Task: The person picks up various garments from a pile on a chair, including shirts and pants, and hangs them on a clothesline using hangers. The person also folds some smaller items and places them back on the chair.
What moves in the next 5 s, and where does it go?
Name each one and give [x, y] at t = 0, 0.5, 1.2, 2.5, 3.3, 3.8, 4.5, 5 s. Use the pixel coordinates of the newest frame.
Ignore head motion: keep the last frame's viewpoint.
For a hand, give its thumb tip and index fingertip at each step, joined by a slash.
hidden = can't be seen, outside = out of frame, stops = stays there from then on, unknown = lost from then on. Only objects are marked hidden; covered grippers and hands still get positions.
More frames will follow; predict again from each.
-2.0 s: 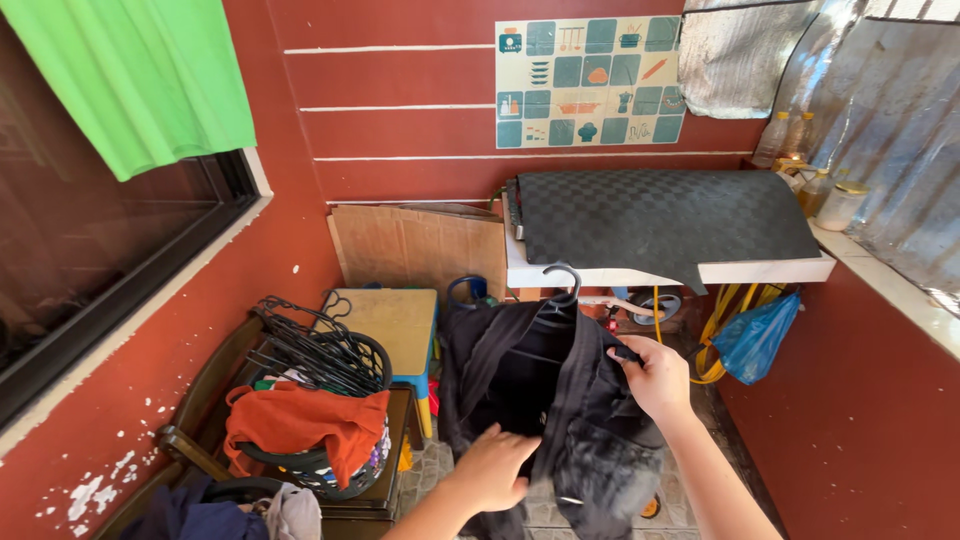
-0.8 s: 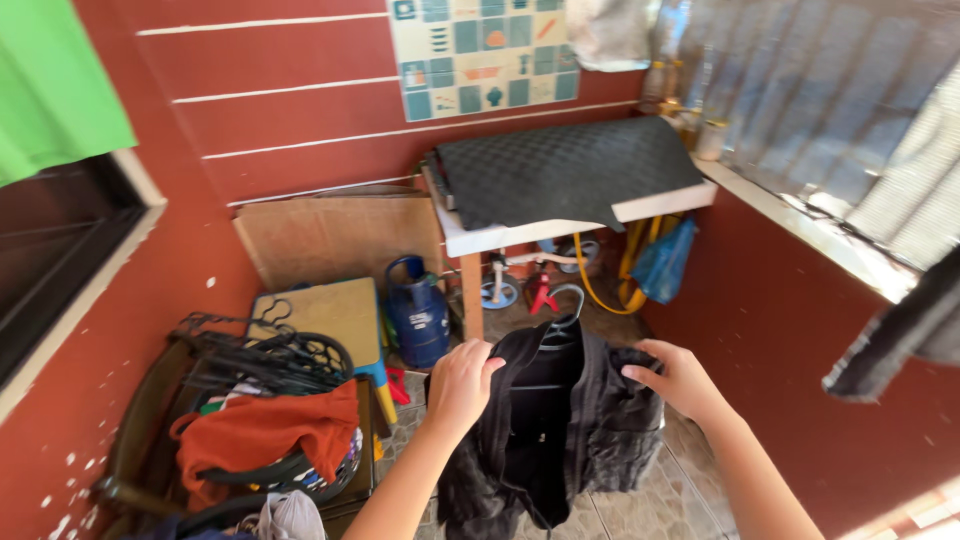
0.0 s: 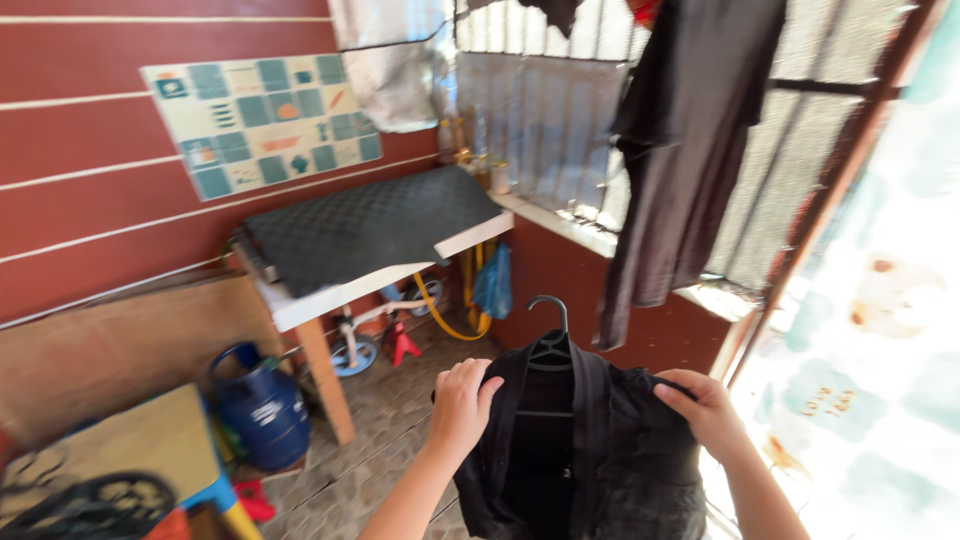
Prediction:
black pants on a hanger: [573, 442] [850, 330] [930, 58] [853, 82] [803, 110] [801, 103] [753, 138] [722, 129]
left hand: [500, 378]/[489, 365] [667, 277]/[648, 225] [704, 187]/[699, 128] [680, 202]/[690, 145] [686, 268]/[687, 214] [738, 283]/[704, 248] [617, 282]/[603, 294] [598, 292]/[583, 294]
right hand: [660, 391]/[652, 382] outside outside outside [786, 163]/[865, 107] [702, 304]/[706, 276] [713, 299]/[694, 314] [725, 282]/[731, 271]

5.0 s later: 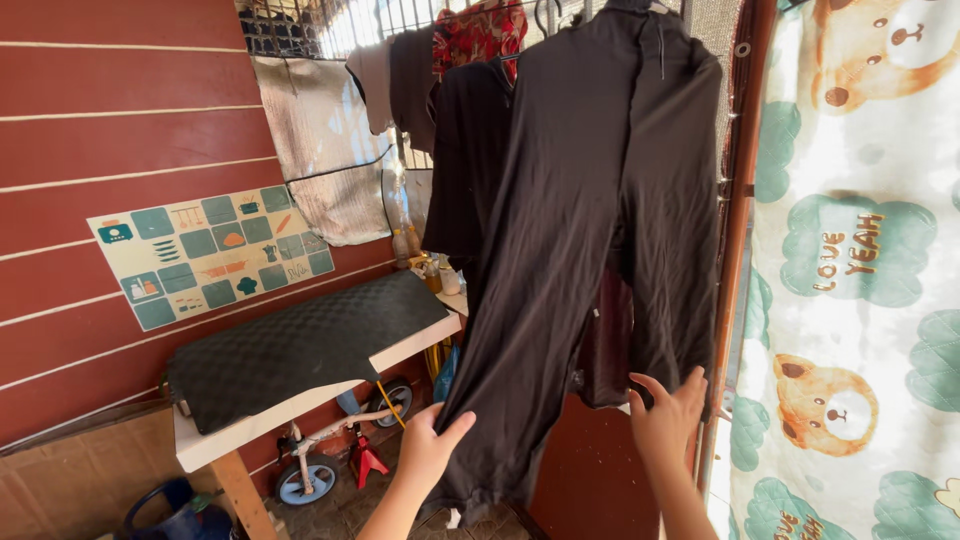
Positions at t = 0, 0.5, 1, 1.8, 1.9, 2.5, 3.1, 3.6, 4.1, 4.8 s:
black pants on a hanger: [593, 240] [626, 227] [671, 249] [667, 259] [667, 260] [654, 258] [679, 245] [670, 255] [670, 247] [678, 232]
left hand: [472, 415]/[465, 415] [538, 418]/[517, 373] [619, 421]/[625, 414] [597, 411]/[591, 409] [608, 435]/[597, 424] [577, 474]/[561, 473] [639, 352]/[630, 342] [610, 309]/[613, 320] [609, 368]/[595, 343] [428, 443]/[408, 388]
right hand: [629, 394]/[634, 381] [625, 424]/[623, 402] [700, 403]/[750, 383] [752, 414]/[741, 413] [720, 431]/[710, 429] [709, 427]/[708, 419] [760, 323]/[739, 334] [799, 333]/[786, 350] [739, 379]/[784, 362] [554, 403]/[592, 346]

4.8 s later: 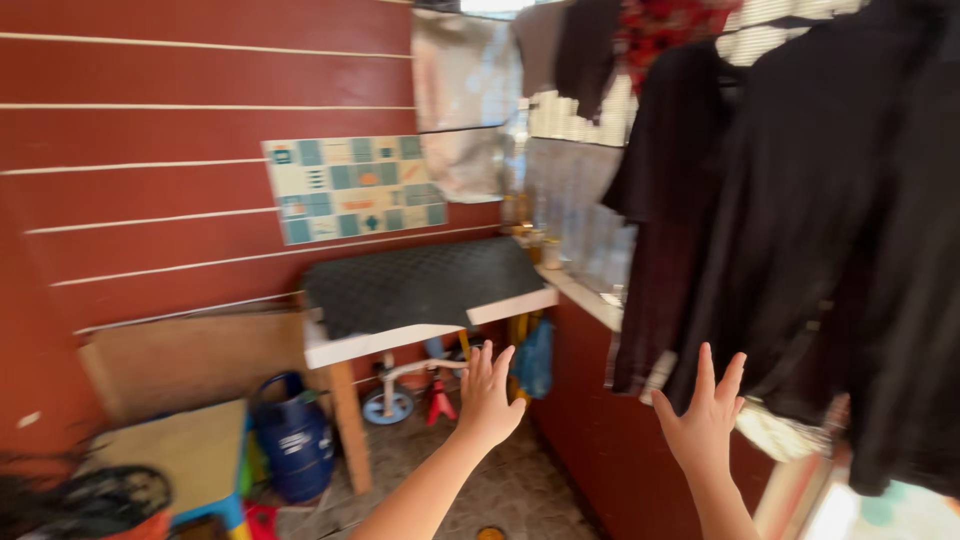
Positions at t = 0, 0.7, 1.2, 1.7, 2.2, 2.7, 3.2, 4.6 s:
left hand: [517, 401]/[506, 347] outside/[128, 505] outside outside outside outside outside outside
right hand: [651, 391]/[704, 344] [310, 471]/[328, 406] outside/[103, 524] outside outside outside outside outside

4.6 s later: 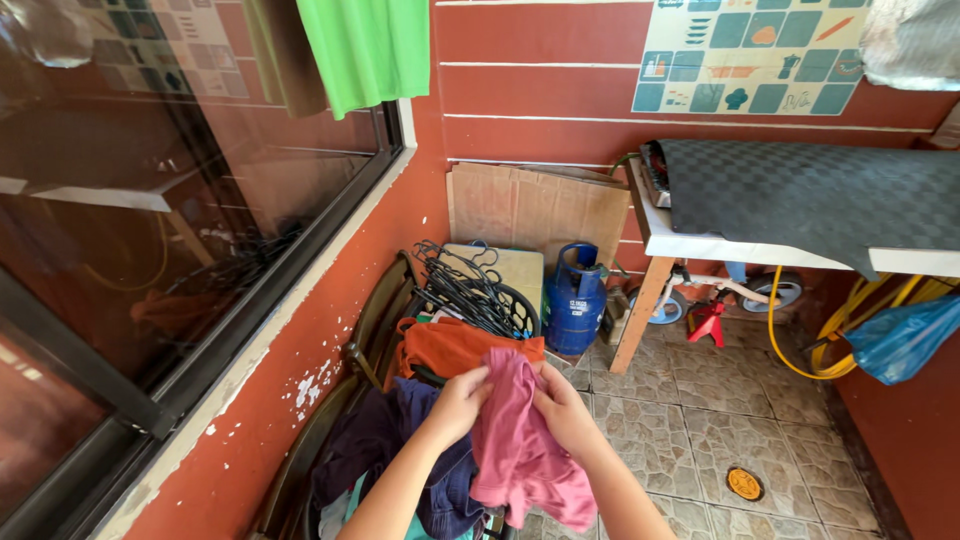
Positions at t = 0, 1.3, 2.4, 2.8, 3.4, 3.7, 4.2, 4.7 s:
pink garment: [522, 442] [503, 415] [648, 385] [599, 434] [632, 441] [622, 412] [554, 412] [479, 409]
left hand: [491, 386]/[493, 366] [586, 373]/[568, 328] [605, 346]/[595, 325] [618, 337]/[610, 319] [583, 422]/[591, 398] [516, 372]/[516, 368] [479, 358]/[482, 319] [424, 389]/[421, 351]
right hand: [527, 390]/[519, 377] [604, 320]/[601, 298] [740, 297]/[746, 291] [604, 374]/[610, 331] [692, 334]/[679, 322] [737, 348]/[732, 325] [604, 386]/[598, 376] [526, 364]/[521, 341]

